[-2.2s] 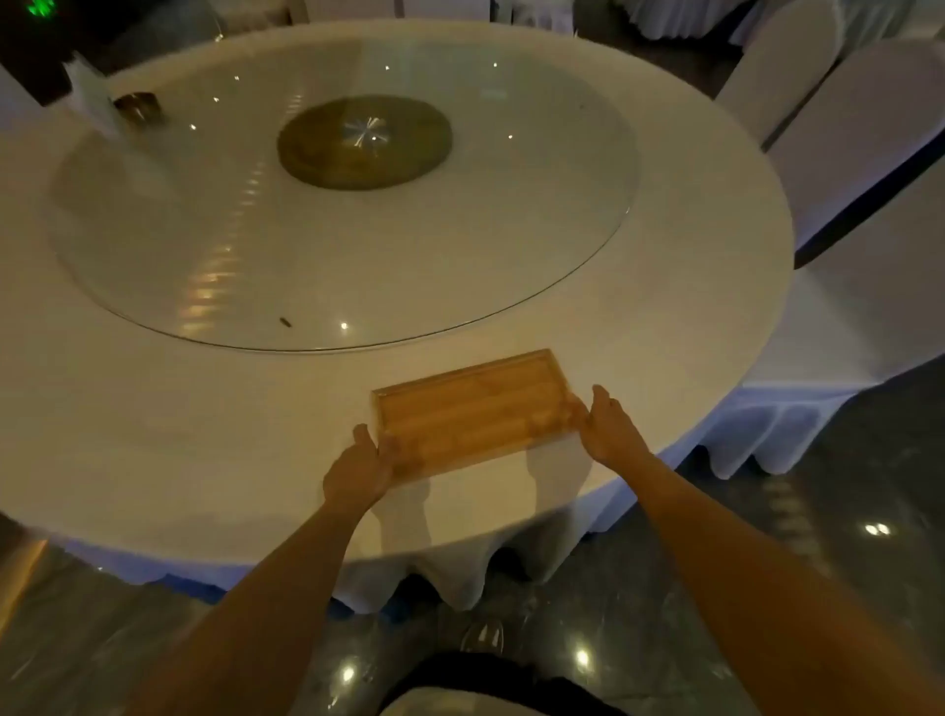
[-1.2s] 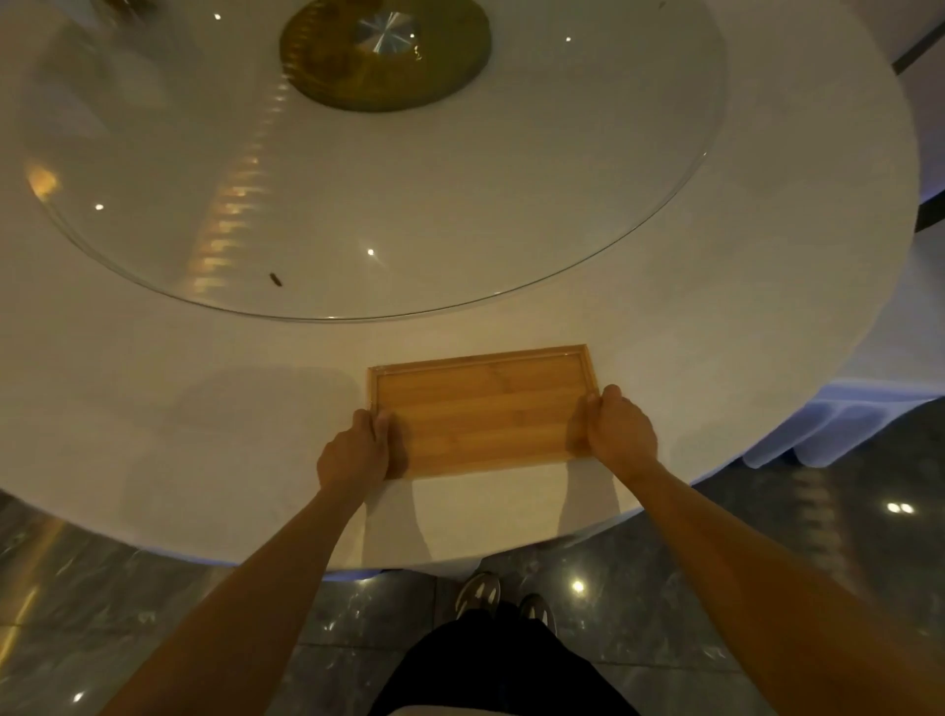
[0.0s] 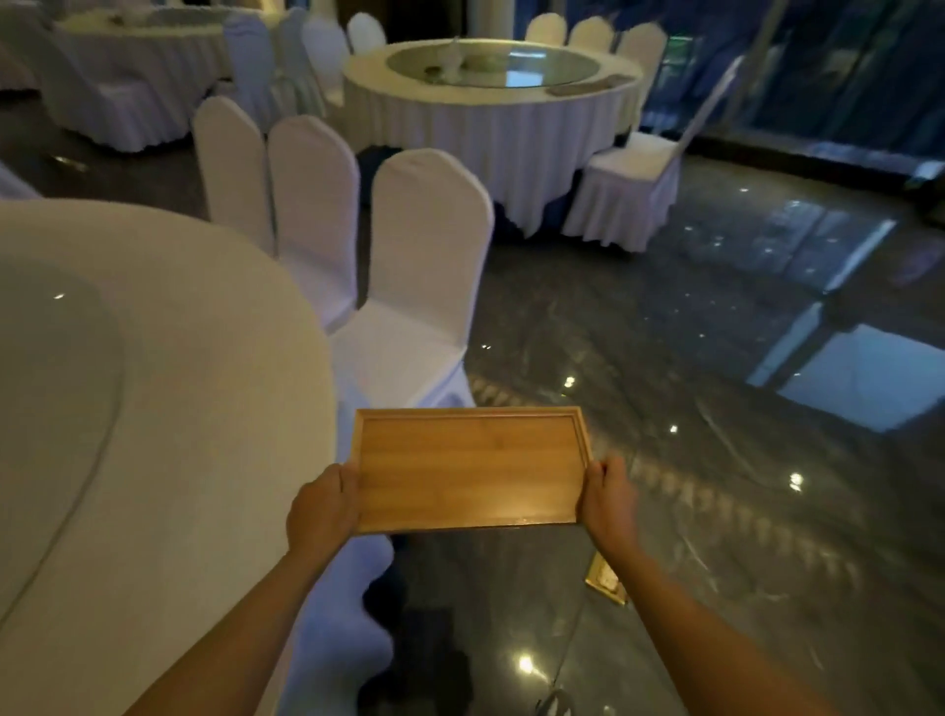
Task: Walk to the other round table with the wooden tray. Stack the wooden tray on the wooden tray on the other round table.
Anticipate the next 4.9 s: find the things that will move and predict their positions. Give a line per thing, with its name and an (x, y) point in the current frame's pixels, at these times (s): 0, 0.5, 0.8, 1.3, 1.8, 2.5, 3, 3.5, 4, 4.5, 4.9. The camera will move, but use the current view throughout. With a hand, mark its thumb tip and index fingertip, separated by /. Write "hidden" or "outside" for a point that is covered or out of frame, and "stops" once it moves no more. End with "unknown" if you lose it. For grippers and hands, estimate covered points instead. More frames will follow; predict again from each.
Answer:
wooden tray: (470, 469) (661, 339) (672, 261) (666, 185) (657, 124) (619, 81) (596, 73) (575, 80) stops
left hand: (348, 464)/(351, 497) (561, 316)/(548, 333) (595, 236)/(585, 259) (607, 173)/(602, 193) (610, 118)/(606, 136) (583, 79)/(584, 91) (565, 75)/(563, 88) (549, 84)/(546, 95) (549, 88)/(545, 98) (549, 88)/(544, 98) (550, 82)/(546, 89)
right hand: (595, 460)/(588, 472) (766, 353)/(754, 354) (757, 275)/(745, 281) (726, 191)/(719, 199) (703, 126)/(696, 133) (650, 83)/(646, 90) (621, 73)/(618, 79) (598, 81)/(598, 85) (595, 83)/(596, 90) (595, 87)/(595, 92) (596, 78)/(596, 87)

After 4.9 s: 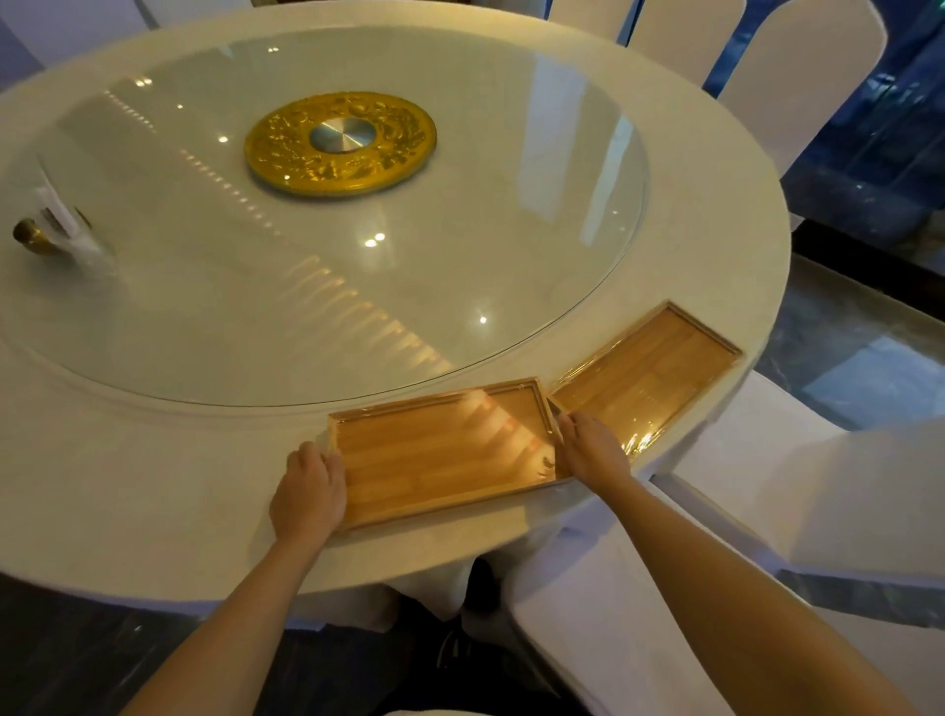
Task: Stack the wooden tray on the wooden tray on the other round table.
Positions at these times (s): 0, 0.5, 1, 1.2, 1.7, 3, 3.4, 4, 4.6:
wooden tray: (444, 452) (451, 465) (451, 465) (451, 465) (451, 465) (451, 465) (451, 465) (450, 500) (455, 508)
wooden tray: (461, 416) (461, 416) (461, 416) (461, 416) (461, 416) (461, 416) (461, 416) (448, 508) (450, 518)
plastic-wrapped wooden tray: (647, 379) (647, 379) (638, 384) (640, 383) (651, 382) (448, 432) (442, 443) stops
left hand: (331, 446)/(321, 462) (568, 403)/(559, 432) (585, 414)/(585, 449) (586, 420)/(595, 457) (599, 406)/(587, 421) (324, 443)/(323, 465) (321, 459)/(315, 475) (335, 448)/(331, 462) (335, 449)/(332, 461)
right hand: (563, 412)/(561, 428) (674, 374)/(670, 381) (723, 349)/(724, 349) (718, 343)/(728, 342) (736, 350)/(743, 352) (529, 441)/(547, 430) (527, 453)/(551, 436) (547, 425)/(547, 445) (539, 428)/(538, 442)

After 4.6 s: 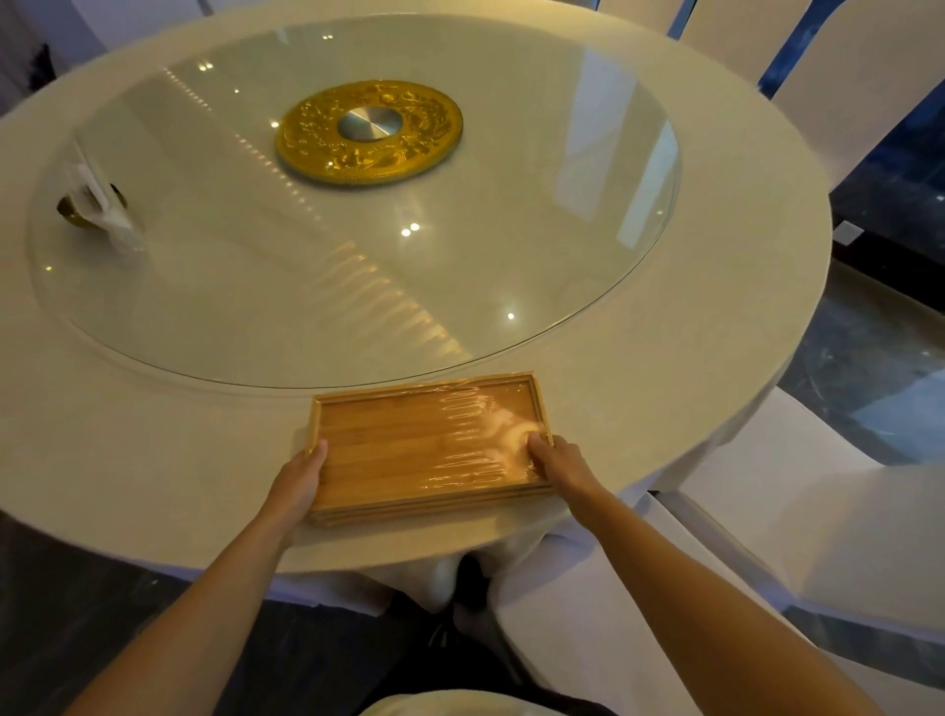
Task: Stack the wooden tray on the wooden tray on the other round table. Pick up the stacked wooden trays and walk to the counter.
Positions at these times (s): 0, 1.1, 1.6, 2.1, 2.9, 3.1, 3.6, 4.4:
wooden tray: (433, 505) (699, 616) hidden hidden hidden hidden hidden hidden
wooden tray: (434, 514) (684, 609) outside hidden hidden hidden hidden hidden
plastic-wrapped wooden tray: (428, 441) (765, 554) hidden hidden hidden hidden hidden hidden
left hand: (323, 435)/(323, 446) (663, 413)/(637, 426) unknown
right hand: (528, 433)/(528, 446) outside unknown

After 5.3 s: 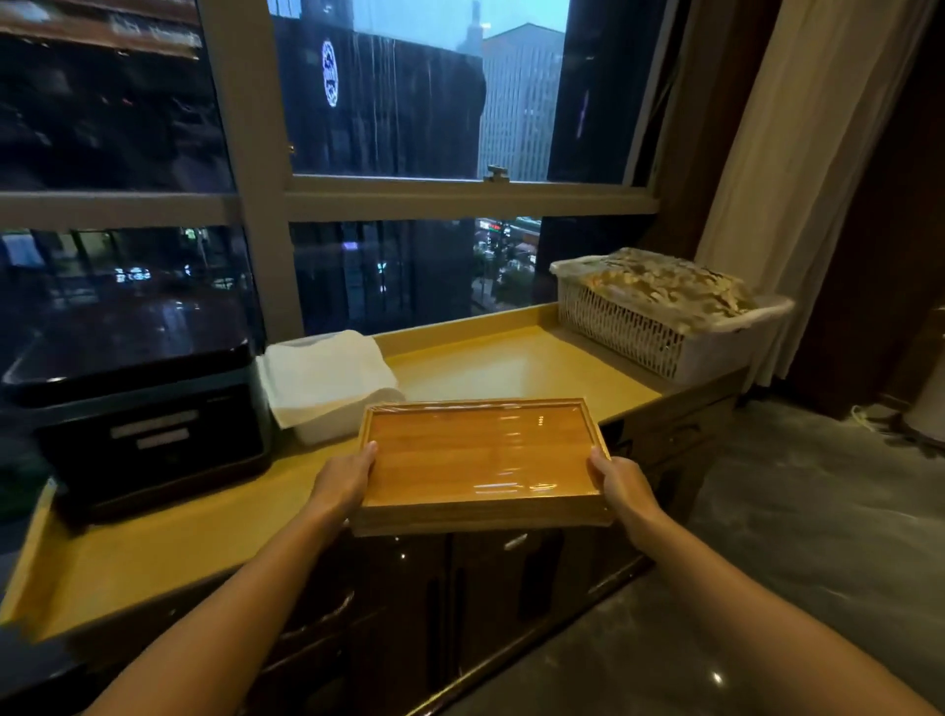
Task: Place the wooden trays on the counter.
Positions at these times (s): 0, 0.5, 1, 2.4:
wooden tray: (483, 517) (500, 385) (483, 364) (465, 361)
wooden tray: (483, 527) (501, 390) (485, 367) (467, 365)
plastic-wrapped wooden tray: (481, 453) (493, 353) (470, 339) (455, 341)
left hand: (372, 437)/(379, 462) (428, 351)/(421, 371) (424, 344)/(421, 364) (413, 338)/(421, 351)
right hand: (593, 445)/(580, 465) (555, 338)/(547, 352) (515, 324)/(511, 331) (497, 331)/(494, 345)

